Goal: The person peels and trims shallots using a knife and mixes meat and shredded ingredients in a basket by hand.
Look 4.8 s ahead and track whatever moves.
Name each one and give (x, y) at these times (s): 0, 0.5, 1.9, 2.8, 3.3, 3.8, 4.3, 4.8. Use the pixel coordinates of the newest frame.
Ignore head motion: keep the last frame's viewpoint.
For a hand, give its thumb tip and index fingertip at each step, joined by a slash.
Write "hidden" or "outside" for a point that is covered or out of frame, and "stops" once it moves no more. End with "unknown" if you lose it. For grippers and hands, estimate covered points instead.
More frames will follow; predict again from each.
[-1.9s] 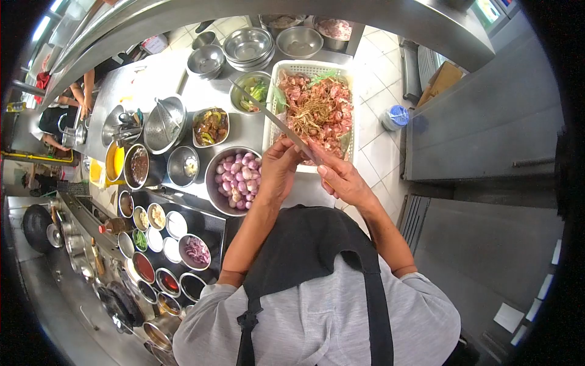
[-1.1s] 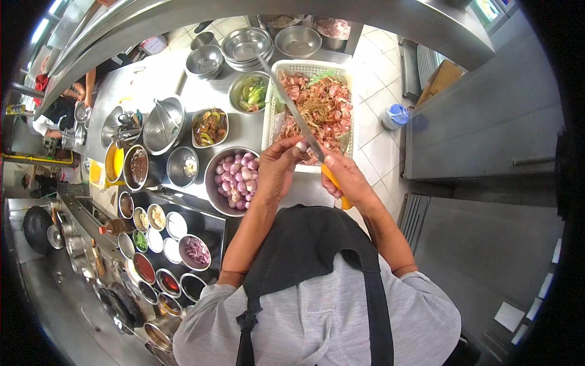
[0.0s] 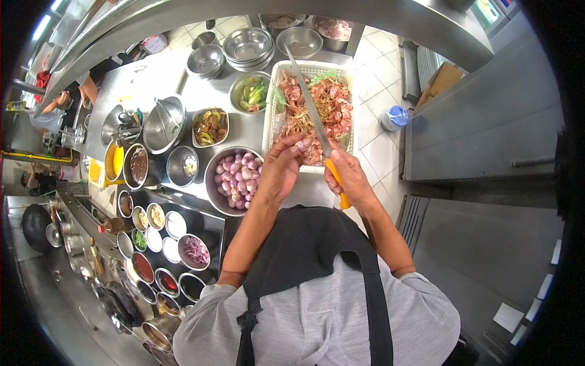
yellow-handled kitchen knife: (320, 130) (329, 128) (292, 142) (296, 140) (316, 132) (321, 140) (321, 138) (299, 138)
left hand: (296, 144)/(300, 133) (296, 142)/(301, 132) (302, 148)/(299, 136) (305, 153)/(304, 142) (300, 148)/(299, 133) (292, 141)/(293, 128) (297, 143)/(296, 131) (302, 147)/(298, 135)
right hand: (334, 148)/(323, 136) (341, 142)/(329, 131) (317, 168)/(312, 140) (320, 163)/(312, 140) (332, 152)/(323, 137) (334, 147)/(329, 137) (331, 149)/(327, 133) (318, 165)/(316, 137)

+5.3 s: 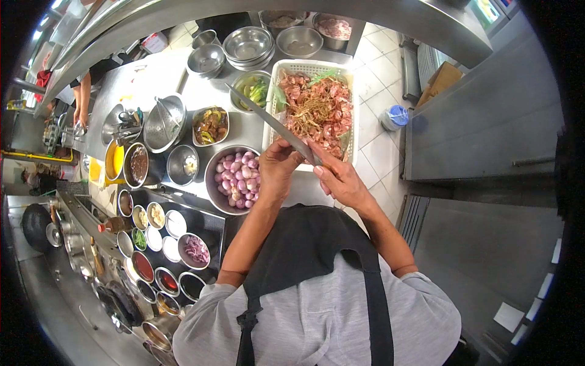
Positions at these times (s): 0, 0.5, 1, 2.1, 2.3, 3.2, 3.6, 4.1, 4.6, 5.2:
yellow-handled kitchen knife: (292, 140) (306, 140) (312, 131) (302, 139) (294, 138) (311, 132) (300, 138) (290, 141) (309, 133) (321, 141)
right hand: (318, 165)/(312, 139) (324, 158)/(316, 137) (329, 155)/(321, 137) (321, 163)/(314, 139) (320, 165)/(313, 139) (326, 155)/(318, 138) (321, 165)/(313, 137) (317, 168)/(311, 141) (325, 152)/(316, 138) (329, 149)/(327, 139)

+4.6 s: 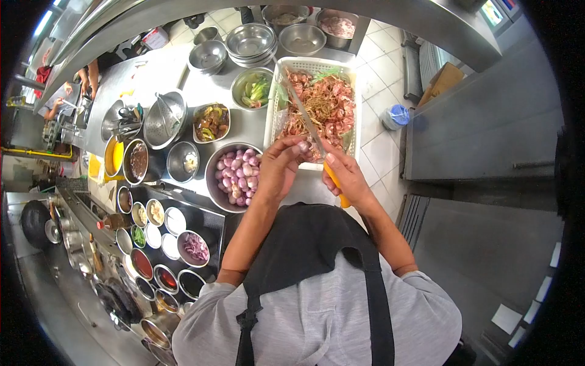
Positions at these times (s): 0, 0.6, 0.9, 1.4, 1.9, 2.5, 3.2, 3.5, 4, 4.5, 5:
yellow-handled kitchen knife: (313, 131) (324, 139) (305, 137) (307, 138) (318, 130) (324, 127) (341, 132) (343, 126) (353, 123) (358, 121) (362, 124)
small purple shallot: (303, 146) (301, 142) (301, 142) (290, 150) hidden hidden hidden hidden hidden hidden hidden
bunch of dried shallot stalks: (314, 109) (314, 109) (314, 109) (314, 109) (314, 109) (314, 109) (314, 109) (314, 109) (314, 109) (336, 115) (321, 115)
left hand: (299, 144)/(302, 135) (298, 141)/(300, 131) (297, 141)/(301, 132) (292, 151)/(292, 144) (241, 172)/(238, 164) (243, 174)/(239, 170) (260, 150)/(258, 143) (298, 147)/(300, 139) (303, 145)/(304, 135) (338, 153)/(338, 136) (298, 131)/(302, 126)
right hand: (329, 151)/(319, 136) (332, 148)/(330, 137) (321, 161)/(315, 134) (326, 157)/(319, 141) (328, 150)/(322, 136) (335, 150)/(329, 136) (349, 151)/(341, 145) (351, 145)/(348, 134) (359, 143)/(352, 136) (362, 142)/(355, 133) (367, 143)/(359, 134)

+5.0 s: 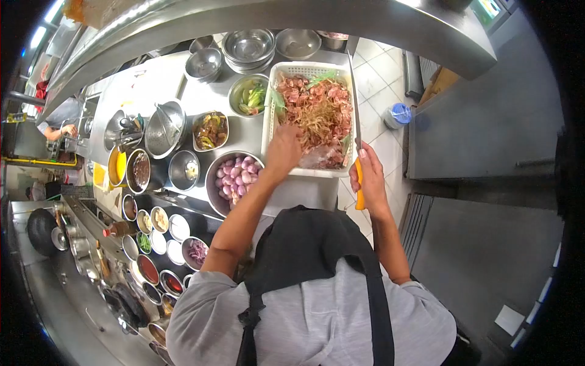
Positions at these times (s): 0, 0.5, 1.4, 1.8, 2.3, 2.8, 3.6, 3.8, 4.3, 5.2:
yellow-handled kitchen knife: (357, 129) (351, 128) (323, 151) (318, 147) (316, 151) (318, 151) (318, 145) (325, 142) (315, 135) (289, 144)
small reddish shallot: hidden hidden (280, 134) (287, 130) (288, 136) (293, 136) (297, 139) (288, 136) (293, 143) (282, 146)
left hand: (295, 138)/(298, 132) (304, 143)/(302, 135) (290, 130)/(284, 126) (287, 126)/(284, 117) (295, 134)/(292, 125) (296, 134)/(293, 126) (299, 141)/(296, 127) (291, 139)/(288, 126) (293, 144)/(292, 132) (280, 141)/(280, 135)
right hand: (363, 149)/(355, 140) (356, 148)/(349, 139) (339, 160)/(333, 149) (331, 164)/(324, 154) (331, 166)/(324, 158) (331, 165)/(326, 161) (323, 144)/(321, 158) (336, 144)/(334, 163) (332, 132)/(324, 156) (313, 169)/(306, 149)

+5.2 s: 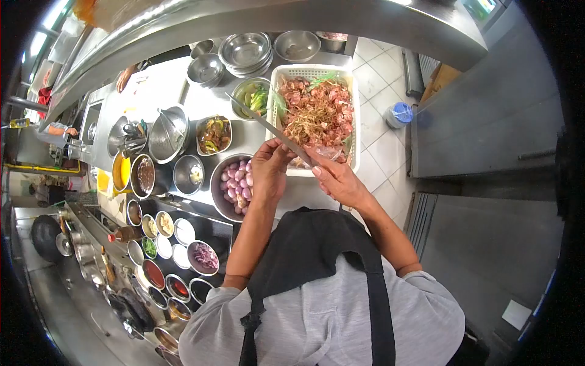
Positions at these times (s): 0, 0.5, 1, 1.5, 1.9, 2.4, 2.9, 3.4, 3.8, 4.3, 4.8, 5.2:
yellow-handled kitchen knife: (292, 145) (288, 147) (293, 148) (304, 149) (316, 137) (289, 144) (285, 152) (286, 150) (287, 151) (304, 138) (312, 133) (312, 133)
small reddish shallot: (285, 147) (282, 152) (292, 155) (308, 157) (295, 146) (293, 154) hidden hidden hidden (300, 154) stops
left hand: (283, 142)/(283, 136) (285, 143)/(284, 140) (295, 149)/(296, 145) (309, 155)/(307, 147) (291, 147)/(294, 135) (291, 148)/(294, 138) (293, 153)/(293, 143) (292, 153)/(294, 144) (293, 150)/(294, 142) (292, 150)/(299, 142) stops
right hand: (317, 169)/(309, 150) (315, 172)/(308, 149) (315, 168)/(308, 147) (308, 152)/(302, 137) (328, 146)/(323, 132) (316, 168)/(310, 141) (316, 175)/(309, 145) (319, 178)/(310, 150) (320, 177)/(310, 146) (327, 161)/(312, 148) (332, 155)/(318, 143) (332, 156)/(320, 142)

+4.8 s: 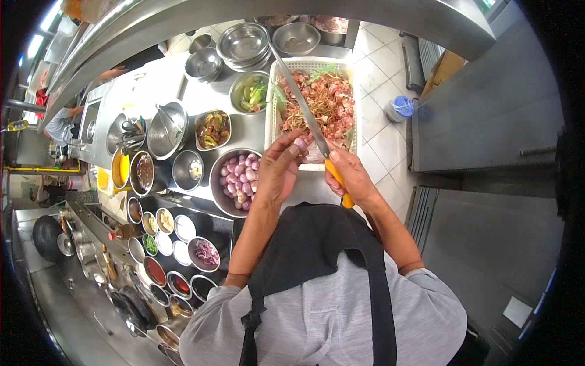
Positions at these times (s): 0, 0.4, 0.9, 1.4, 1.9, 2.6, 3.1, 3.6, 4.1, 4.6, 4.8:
yellow-handled kitchen knife: (313, 126) (313, 126) (331, 124) (323, 134) (289, 142) (314, 129) (325, 131) (313, 130) (294, 136) (324, 127) (321, 125)
right hand: (333, 148)/(318, 136) (333, 149)/(321, 135) (343, 137)/(332, 125) (334, 145)/(329, 125) (318, 164)/(311, 137) (331, 149)/(321, 131) (336, 143)/(331, 124) (326, 152)/(321, 129) (316, 160)/(312, 134) (334, 142)/(322, 133) (328, 145)/(321, 133)

